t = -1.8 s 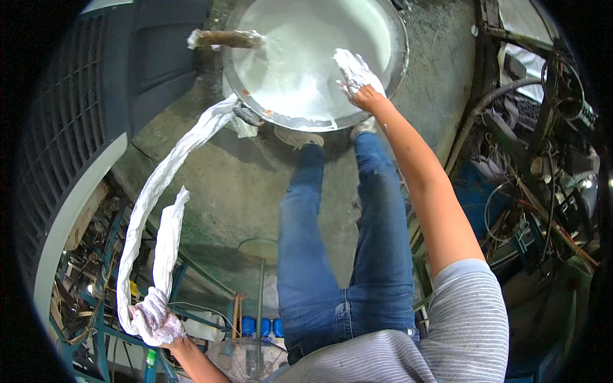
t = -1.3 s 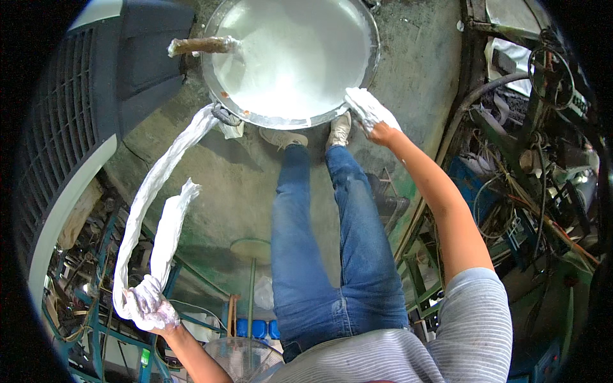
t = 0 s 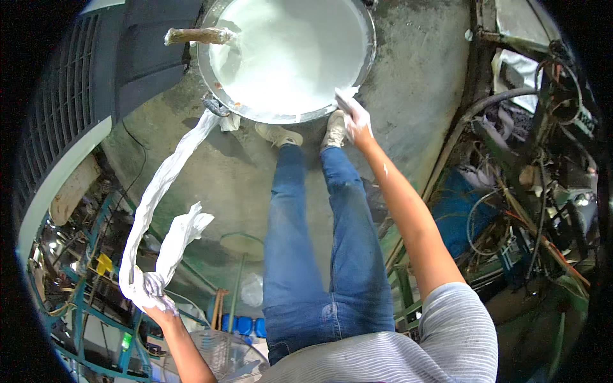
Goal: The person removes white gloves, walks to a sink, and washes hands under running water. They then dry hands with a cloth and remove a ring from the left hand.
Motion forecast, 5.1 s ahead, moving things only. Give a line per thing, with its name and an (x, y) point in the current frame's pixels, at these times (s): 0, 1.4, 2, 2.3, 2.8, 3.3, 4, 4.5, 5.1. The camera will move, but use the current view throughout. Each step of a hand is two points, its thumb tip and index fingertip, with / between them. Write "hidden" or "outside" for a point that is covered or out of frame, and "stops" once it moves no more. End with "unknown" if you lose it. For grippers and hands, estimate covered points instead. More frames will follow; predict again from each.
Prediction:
white-coated plastic liner: (144, 235) (197, 363) (147, 363) (164, 381) outside outside (314, 376) outside outside
left hand: (133, 267)/(129, 261) outside outside (168, 381)/(154, 378) outside outside outside outside outside
right hand: (343, 114)/(338, 93) (207, 223)/(202, 217) (114, 319)/(106, 314) outside/(143, 382) outside (237, 300)/(203, 288) (225, 329)/(216, 329) outside outside

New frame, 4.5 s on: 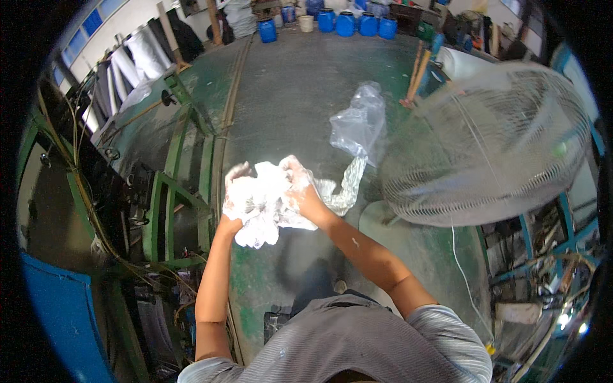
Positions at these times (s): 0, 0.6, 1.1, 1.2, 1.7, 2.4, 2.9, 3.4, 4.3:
white-coated plastic liner: (270, 201) (231, 76) (261, 28) (269, 22) (286, 9) (307, 3) outside outside outside
left hand: (264, 209)/(255, 178) (237, 94)/(235, 85) (260, 38)/(252, 35) (267, 31)/(259, 30) (277, 18)/(280, 18) (306, 15)/(303, 19) outside outside outside
right hand: (280, 183)/(282, 173) (232, 83)/(230, 74) (287, 65)/(277, 77) (292, 52)/(275, 65) (311, 14)/(303, 15) (312, 13)/(311, 16) unknown

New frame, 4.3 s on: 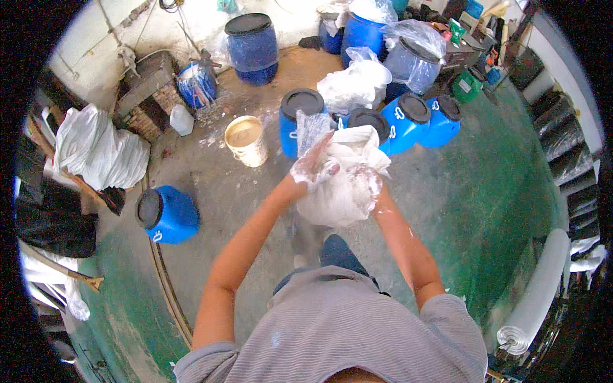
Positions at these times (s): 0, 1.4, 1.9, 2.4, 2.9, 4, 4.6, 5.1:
white-coated plastic liner: (345, 182) hidden hidden (346, 71) (347, 74) hidden hidden hidden
translucent plastic waste bag: (351, 89) (351, 89) (347, 92) (348, 91) (351, 106) (374, 84) stops
left hand: (334, 166)/(330, 137) (324, 59)/(321, 58) (330, 88)/(331, 83) (320, 71)/(318, 71) (328, 75)/(328, 73) (202, 245)/(185, 246) (143, 188)/(133, 188) (115, 165)/(109, 166)

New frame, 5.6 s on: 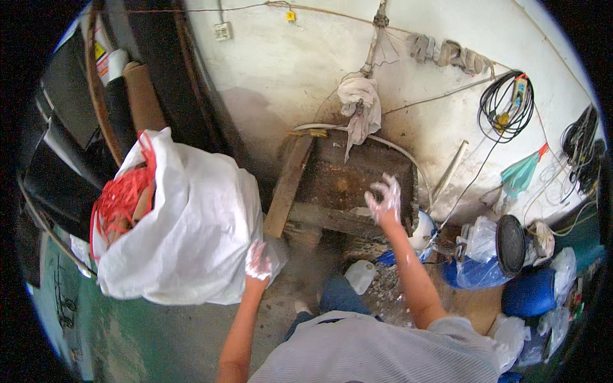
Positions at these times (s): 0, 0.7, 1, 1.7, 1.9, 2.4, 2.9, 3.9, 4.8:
left hand: (267, 260)/(265, 247) (353, 158)/(358, 149) (357, 150)/(361, 144) (349, 144)/(353, 145) (349, 145)/(342, 145) (342, 139)/(348, 142) (349, 144)/(342, 145) (336, 141)/(337, 142) (343, 143)/(335, 138)
right hand: (368, 196)/(375, 189) (361, 112)/(366, 108) (367, 113)/(366, 107) (354, 141)/(344, 141) (341, 144)/(340, 147) (348, 133)/(338, 135) (350, 141)/(337, 141) (342, 136)/(337, 139) (343, 133)/(329, 144)

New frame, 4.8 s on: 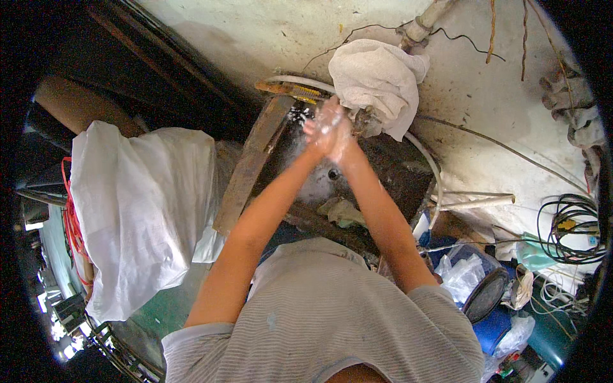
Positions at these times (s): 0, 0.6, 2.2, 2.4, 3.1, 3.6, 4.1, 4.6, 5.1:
left hand: (341, 119)/(333, 102) (346, 122)/(341, 104) (358, 147)/(358, 126) (355, 152)/(354, 138) (361, 137)/(339, 114) (333, 124)/(345, 124) (335, 125)/(347, 122) (339, 122)/(356, 129) (355, 108)/(360, 110)
right hand: (341, 107)/(318, 114) (346, 110)/(326, 109) (352, 109)/(323, 119) (353, 108)/(316, 114) (338, 118)/(325, 123) (327, 108)/(321, 106) (334, 112)/(328, 102) (336, 128)/(337, 119) (402, 101)/(415, 98)

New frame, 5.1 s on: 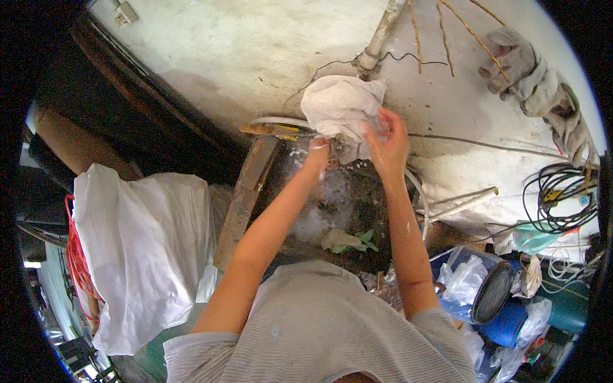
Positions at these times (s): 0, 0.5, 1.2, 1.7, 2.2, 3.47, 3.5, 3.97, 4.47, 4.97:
off-white cloth rag: (345, 108) (440, 172) (325, 181) (336, 179) (326, 186) (362, 176) (355, 182) (312, 192) (328, 190) (344, 183)
left hand: (330, 139)/(335, 140) (326, 139)/(328, 148) (322, 145)/(334, 148) (328, 147)/(343, 148) (315, 139)/(332, 139) (332, 165)/(326, 163) (332, 163)/(325, 163) (323, 164)/(314, 162) (318, 166)/(316, 165) (331, 176)/(325, 178)
right hand: (366, 125)/(378, 120) (464, 173)/(468, 159) (319, 165)/(334, 150) (330, 165)/(338, 152) (326, 169)/(337, 159) (369, 157)/(375, 153) (358, 165)/(364, 159) (320, 169)/(325, 164) (333, 157)/(342, 158) (347, 153)/(354, 154)

